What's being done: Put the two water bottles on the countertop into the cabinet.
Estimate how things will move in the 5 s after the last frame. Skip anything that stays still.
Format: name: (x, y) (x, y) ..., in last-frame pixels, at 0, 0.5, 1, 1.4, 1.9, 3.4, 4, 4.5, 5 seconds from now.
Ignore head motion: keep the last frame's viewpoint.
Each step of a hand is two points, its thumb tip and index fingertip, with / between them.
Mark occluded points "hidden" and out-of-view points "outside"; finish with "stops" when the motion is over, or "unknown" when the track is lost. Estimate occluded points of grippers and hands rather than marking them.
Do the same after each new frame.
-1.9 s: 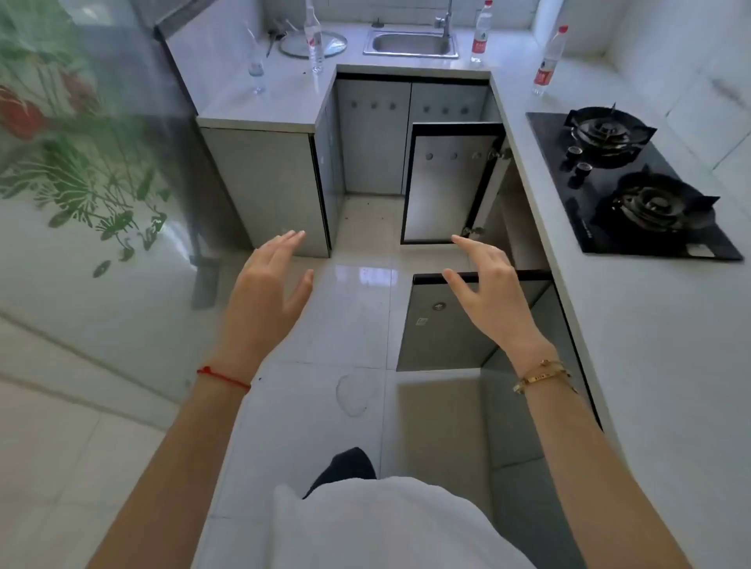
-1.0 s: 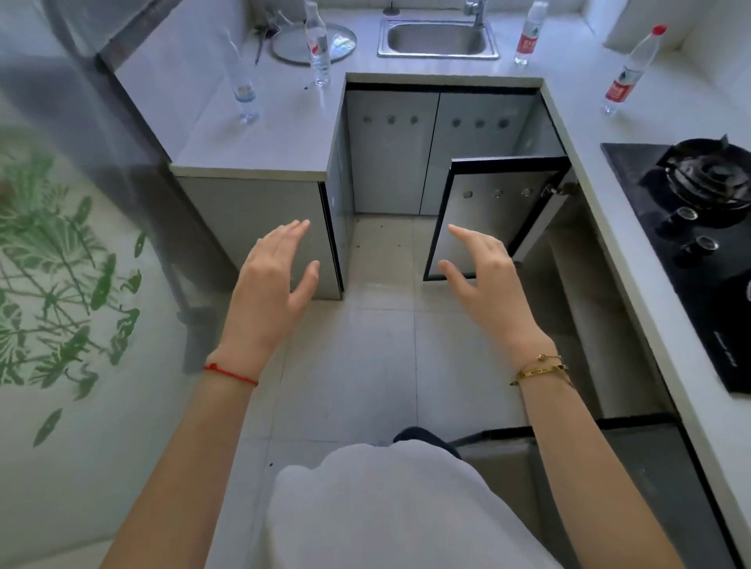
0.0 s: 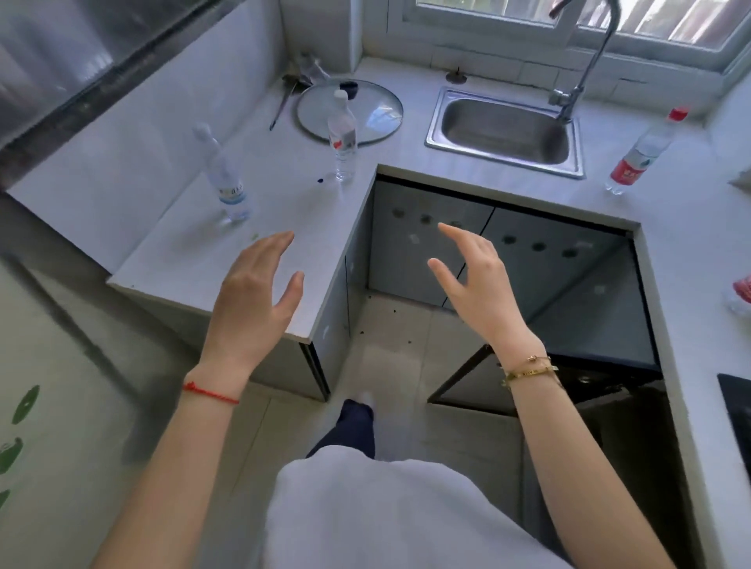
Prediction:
clear water bottle with pale cap and blue label: (224, 178) (224, 178) (224, 178) (224, 178) (228, 180) (364, 249) (490, 384) (562, 446) (561, 442)
clear water bottle with white cap and red-white label: (343, 137) (343, 137) (343, 137) (343, 137) (342, 139) (431, 259) (559, 451) (606, 513) (572, 476)
left hand: (298, 274)/(288, 233) (277, 158)/(265, 132) (263, 137)/(247, 115) (230, 122)/(210, 101) (213, 132)/(208, 113) (361, 225)/(377, 201) (498, 365)/(529, 363) (579, 437)/(603, 437) (567, 435)/(581, 437)
right hand: (435, 260)/(443, 225) (376, 130)/(379, 106) (348, 105)/(346, 81) (341, 87)/(336, 65) (337, 100)/(327, 88) (441, 233)/(445, 216) (589, 452)/(605, 433) (629, 521)/(644, 508) (585, 481)/(595, 477)

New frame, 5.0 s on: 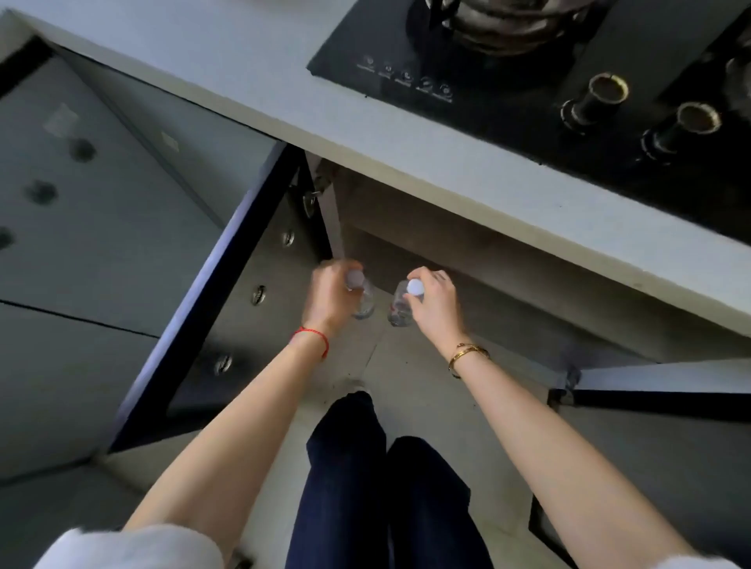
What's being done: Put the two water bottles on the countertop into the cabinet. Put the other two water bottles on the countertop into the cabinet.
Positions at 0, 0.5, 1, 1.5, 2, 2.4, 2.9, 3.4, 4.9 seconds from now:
clear water bottle with pale cap and blue label: (361, 297) (370, 273) (378, 264) (376, 263) (378, 277) (378, 277) (378, 277) hidden hidden
clear water bottle with white cap and red-white label: (404, 304) (396, 279) (397, 272) (396, 271) (408, 286) (408, 286) (408, 286) hidden hidden
left hand: (354, 292)/(360, 274) (368, 271)/(369, 266) (380, 255)/(379, 256) (374, 274)/(374, 252) (346, 302)/(348, 261) (188, 514)/(181, 380) unknown
right hand: (412, 298)/(410, 282) (397, 272)/(402, 263) (396, 262)/(403, 258) (395, 280)/(402, 264) (418, 289)/(429, 252) (506, 380)/(528, 250) unknown

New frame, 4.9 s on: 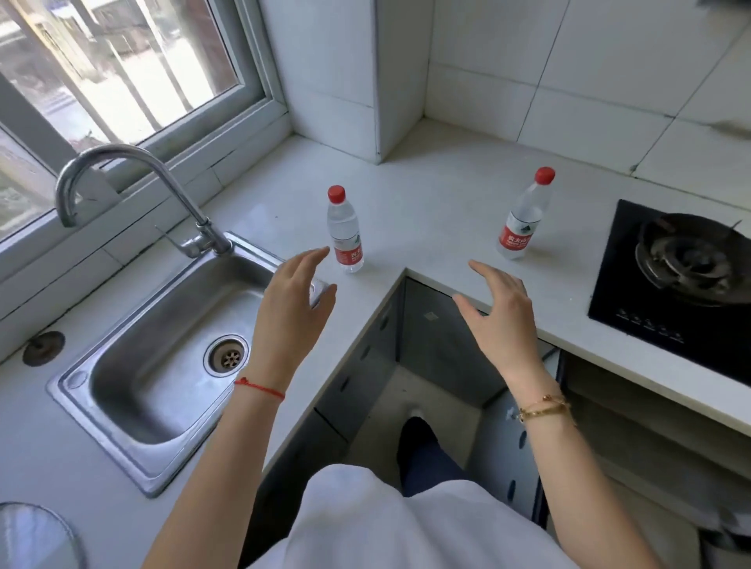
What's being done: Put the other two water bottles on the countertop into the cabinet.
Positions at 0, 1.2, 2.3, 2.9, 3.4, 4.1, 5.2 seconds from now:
water bottle with red cap and red label: (344, 231) (358, 227) (447, 208) (449, 269) (508, 400) outside (741, 480)
water bottle with red cap and red label: (524, 215) (524, 215) (525, 221) (535, 316) (593, 493) outside outside
left hand: (331, 288)/(325, 249) (361, 197)/(366, 182) (458, 181)/(466, 161) (457, 243)/(477, 227) (529, 389)/(564, 371) outside outside
right hand: (458, 293)/(471, 263) (462, 185)/(472, 160) (538, 190)/(548, 174) (553, 290)/(578, 272) (630, 495)/(676, 484) outside outside

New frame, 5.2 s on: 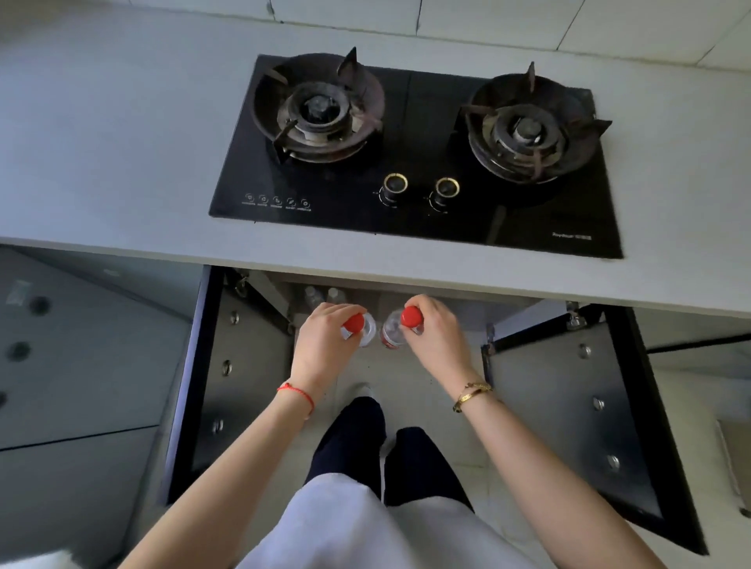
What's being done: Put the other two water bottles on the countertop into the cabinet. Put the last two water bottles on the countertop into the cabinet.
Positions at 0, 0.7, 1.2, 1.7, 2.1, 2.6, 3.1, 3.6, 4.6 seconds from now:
water bottle with red cap and red label: (361, 327) (363, 316) (364, 304) stops
water bottle with red cap and red label: (398, 327) (381, 315) (379, 306) stops
left hand: (355, 331)/(362, 311) (362, 314)/(362, 311) (363, 304)/(364, 302) (361, 310)/(359, 295) (350, 339)/(346, 318) (320, 395)/(309, 349) (311, 476)/(291, 414) (410, 500)/(416, 428) outside
right hand: (404, 326)/(408, 312) (381, 316)/(384, 307) (380, 306)/(382, 299) (380, 310)/(383, 296) (390, 325)/(393, 309) (439, 357)/(447, 319) (484, 426)/(499, 368) (589, 546)/(633, 493) outside

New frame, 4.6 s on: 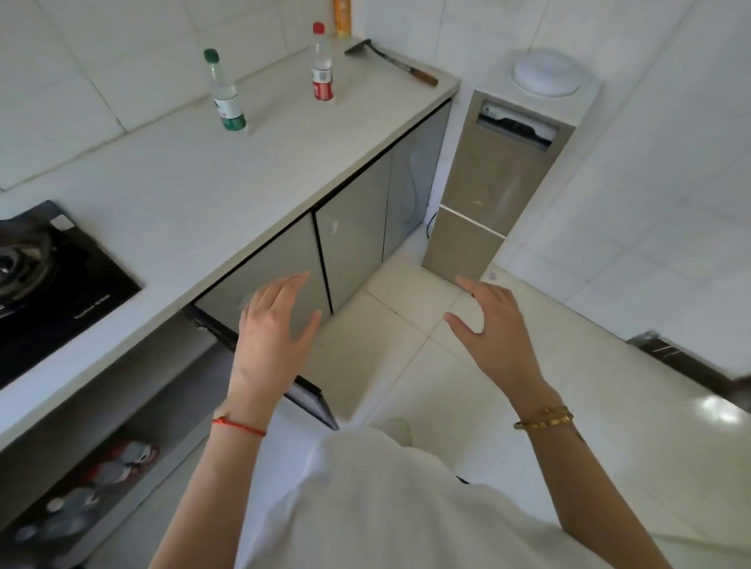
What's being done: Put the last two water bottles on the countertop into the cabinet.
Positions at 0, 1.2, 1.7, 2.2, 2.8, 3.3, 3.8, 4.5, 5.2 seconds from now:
water bottle with green cap and green label: (224, 93) (224, 93) (224, 93) (224, 93) (231, 96) (252, 100) (299, 125) (418, 210) (500, 399)
water bottle with red cap and red label: (322, 65) (322, 65) (322, 65) (322, 65) (322, 69) (325, 72) (339, 94) (397, 160) (432, 330)
left hand: (314, 312)/(304, 280) (300, 94)/(287, 72) (296, 64)/(279, 44) (253, 32)/(233, 13) (218, 57)/(214, 48) (244, 63)/(239, 50) (298, 88)/(291, 71) (436, 176)/(423, 164) (540, 374)/(527, 373)
right hand: (449, 314)/(459, 279) (364, 84)/(362, 64) (350, 43)/(343, 25) (323, 16)/outside (318, 31)/(311, 24) (322, 40)/(316, 29) (338, 61)/(331, 50) (407, 130)/(397, 125) (451, 304)/(442, 310)

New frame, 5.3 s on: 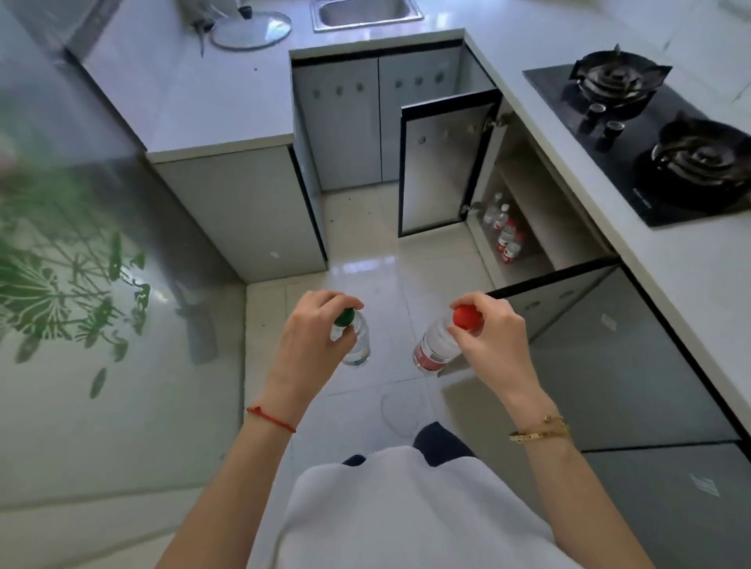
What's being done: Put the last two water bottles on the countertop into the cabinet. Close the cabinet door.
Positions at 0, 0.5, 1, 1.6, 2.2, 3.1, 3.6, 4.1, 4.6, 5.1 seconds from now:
water bottle with green cap and green label: (353, 338) (353, 226) (418, 131) (474, 123) (507, 201) (516, 261) stops
water bottle with red cap and red label: (442, 341) (419, 229) (466, 136) (501, 139) (519, 207) (522, 264) stops
left hand: (345, 332)/(356, 310) (345, 209)/(357, 193) (414, 114)/(425, 103) (473, 106)/(487, 101) (507, 188)/(515, 188) (518, 250)/(526, 254) (519, 253)/(530, 253) (508, 237)/(519, 232) (465, 209)/(473, 201) (414, 165)/(417, 155)
right hand: (452, 329)/(453, 307) (425, 215)/(426, 201) (471, 133)/(476, 117) (509, 137)/(517, 128) (524, 205)/(532, 201) (527, 262)/(533, 260) (528, 265)/(536, 266) (517, 257)/(531, 256) (483, 220)/(496, 215) (435, 153)/(445, 142)

